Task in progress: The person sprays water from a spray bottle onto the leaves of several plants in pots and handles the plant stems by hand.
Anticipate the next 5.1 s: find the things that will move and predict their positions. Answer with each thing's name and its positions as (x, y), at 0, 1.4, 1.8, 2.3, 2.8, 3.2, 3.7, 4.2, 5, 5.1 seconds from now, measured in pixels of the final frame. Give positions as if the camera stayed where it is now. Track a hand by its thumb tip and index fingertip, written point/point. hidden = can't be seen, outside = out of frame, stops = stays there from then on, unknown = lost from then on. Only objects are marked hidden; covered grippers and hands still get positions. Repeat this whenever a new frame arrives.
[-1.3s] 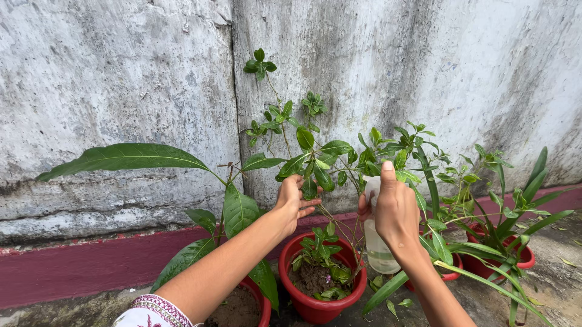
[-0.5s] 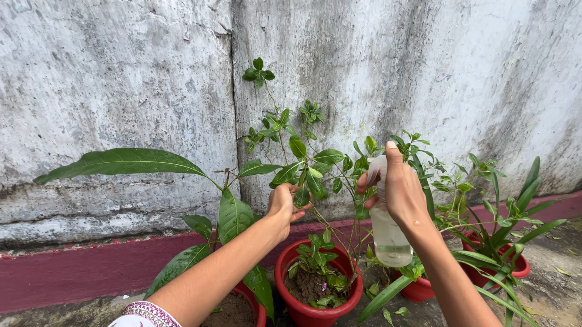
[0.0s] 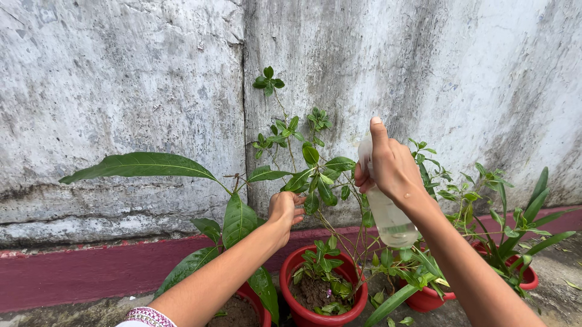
clear plastic spray bottle: (387, 202) (414, 220) (419, 226) (435, 214) (437, 208) (434, 207) (424, 216) (422, 212) (431, 221) (432, 223)
tall thin-stemmed plant with small oval leaves: (310, 176) (313, 174) (319, 170) (319, 170) (319, 170) (320, 166) stops
left hand: (295, 200)/(301, 198) (301, 205)/(307, 202) (319, 207)/(323, 208) (351, 199)/(343, 204) (360, 198)/(359, 208) (343, 197)/(340, 171) (330, 191)/(333, 181) (332, 189)/(333, 180) (329, 186)/(328, 185) (329, 186)/(328, 183)
right hand: (379, 116)/(359, 175) (398, 146)/(383, 194) (406, 158)/(390, 205) (425, 145)/(411, 194) (427, 135)/(411, 185) (428, 140)/(407, 175) (420, 147)/(397, 184) (427, 142)/(400, 184) (426, 150)/(404, 193) (419, 152)/(408, 198)

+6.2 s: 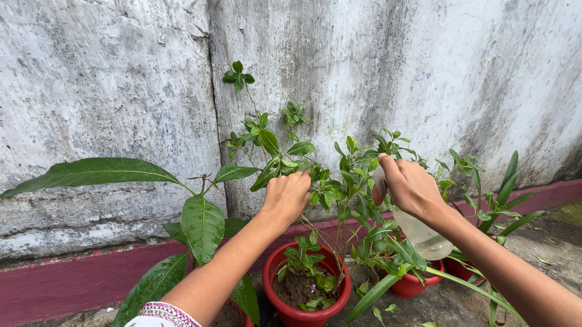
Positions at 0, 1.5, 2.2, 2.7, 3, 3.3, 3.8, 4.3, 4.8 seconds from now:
clear plastic spray bottle: (413, 223) (356, 185) (371, 172) (375, 161) (362, 159) (340, 150) (339, 155) (340, 177) (332, 186)
tall thin-stemmed plant with small oval leaves: (289, 163) (282, 164) (282, 164) (282, 164) (282, 164) (279, 160) (272, 152) (275, 152) (272, 161)
left hand: (301, 189)/(303, 179) (280, 151)/(268, 156) (258, 116)/(255, 130) (259, 151)/(251, 157) (266, 154)/(256, 157) (282, 162)/(266, 159) (272, 146)/(270, 148) (280, 148)/(278, 148) (276, 153)/(272, 154)
right hand: (385, 157)/(381, 201) (322, 121)/(330, 169) (359, 89)/(341, 142) (363, 84)/(346, 130) (346, 86)/(338, 128) (330, 82)/(321, 122) (312, 95)/(317, 136) (327, 113)/(313, 152) (321, 122)/(307, 163)

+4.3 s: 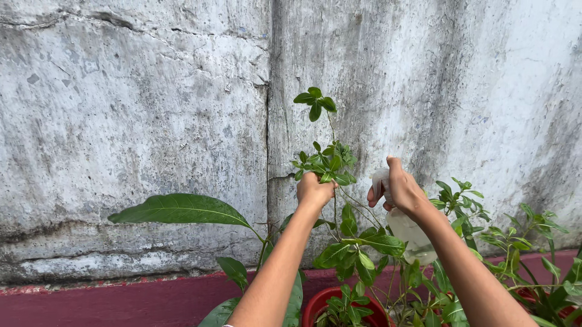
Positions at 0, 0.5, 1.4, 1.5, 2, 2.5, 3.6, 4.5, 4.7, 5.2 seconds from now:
clear plastic spray bottle: (405, 225) (396, 235) (395, 244) (396, 243) (397, 233) (410, 224) (409, 221) (415, 221) stops
left hand: (333, 185)/(331, 185) (330, 191)/(326, 191) (333, 187)/(333, 185) (334, 187)/(334, 185) (336, 188)/(330, 187) (328, 185)/(323, 186) (326, 190)/(326, 190) stops
right hand: (391, 156)/(373, 196) (386, 167)/(368, 208) (392, 173)/(371, 213) (394, 171)/(371, 209) (396, 159)/(368, 200) (400, 146)/(382, 198) (392, 146)/(382, 197) (399, 144)/(387, 194) (403, 142)/(386, 191) (411, 143)/(389, 186)

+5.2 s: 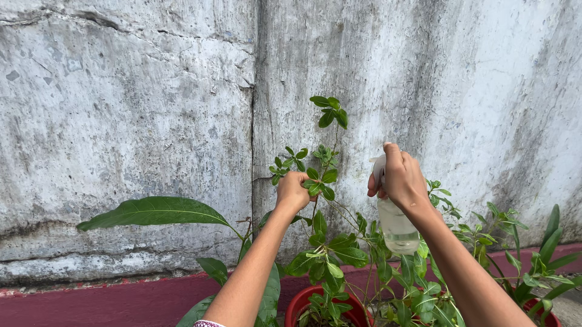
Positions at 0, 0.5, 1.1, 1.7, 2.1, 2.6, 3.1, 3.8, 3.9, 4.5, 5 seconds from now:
clear plastic spray bottle: (395, 213) (391, 211) (386, 211) (387, 212) (383, 217) (379, 218) (374, 218) (379, 219) (380, 217) (384, 212) (383, 203)
left hand: (312, 190)/(319, 183) (319, 190)/(322, 185) (319, 193)/(324, 188) (322, 196)/(324, 191) (323, 193)/(324, 188) (327, 193)/(320, 190) (328, 194)/(322, 189) (321, 191)/(320, 189) stops
right hand: (390, 142)/(371, 182) (402, 139)/(373, 178) (398, 139)/(370, 179) (386, 141)/(364, 185) (386, 147)/(359, 186) (390, 151)/(373, 165) (393, 152)/(365, 182) (400, 153)/(372, 178) (403, 154)/(375, 180) (390, 153)/(364, 184) (386, 157)/(370, 183)

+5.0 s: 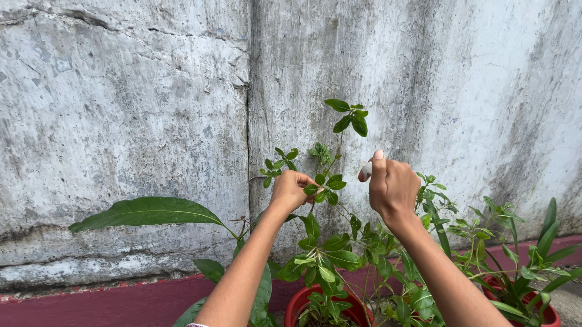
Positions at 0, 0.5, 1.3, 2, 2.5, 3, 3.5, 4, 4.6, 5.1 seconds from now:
clear plastic spray bottle: (378, 200) (380, 203) (380, 202) (380, 201) (394, 186) (393, 188) (395, 185) (395, 185) (392, 186) (381, 187)
left hand: (314, 191)/(318, 190) (312, 192)/(317, 190) (311, 192)/(314, 186) (309, 195)/(314, 188) (310, 192)/(310, 191) (307, 192)/(310, 187) (309, 187)/(315, 182) (302, 158)/(314, 172) (308, 147)/(319, 152) (324, 150)/(321, 152)
right hand: (381, 153)/(365, 180) (376, 153)/(366, 184) (376, 153)/(364, 182) (409, 126)/(370, 166) (410, 109)/(375, 157) (414, 110)/(374, 153) (428, 108)/(378, 150) (429, 106)/(377, 148) (428, 106)/(375, 149) (400, 110)/(353, 149)

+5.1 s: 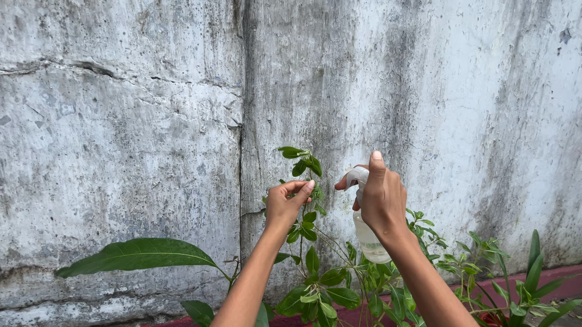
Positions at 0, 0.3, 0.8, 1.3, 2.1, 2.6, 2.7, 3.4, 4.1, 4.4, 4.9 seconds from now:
clear plastic spray bottle: (366, 222) (366, 220) (369, 220) (376, 223) (372, 221) (374, 216) (375, 216) (378, 217) (380, 219) (378, 220) (375, 227)
right hand: (379, 152)/(339, 186) (379, 149)/(343, 185) (384, 150)/(354, 191) (387, 153)/(358, 190) (384, 152)/(356, 192) (386, 148)/(362, 190) (389, 149)/(364, 187) (393, 151)/(369, 190) (400, 150)/(369, 193) (395, 150)/(362, 193) (387, 155)/(360, 199)

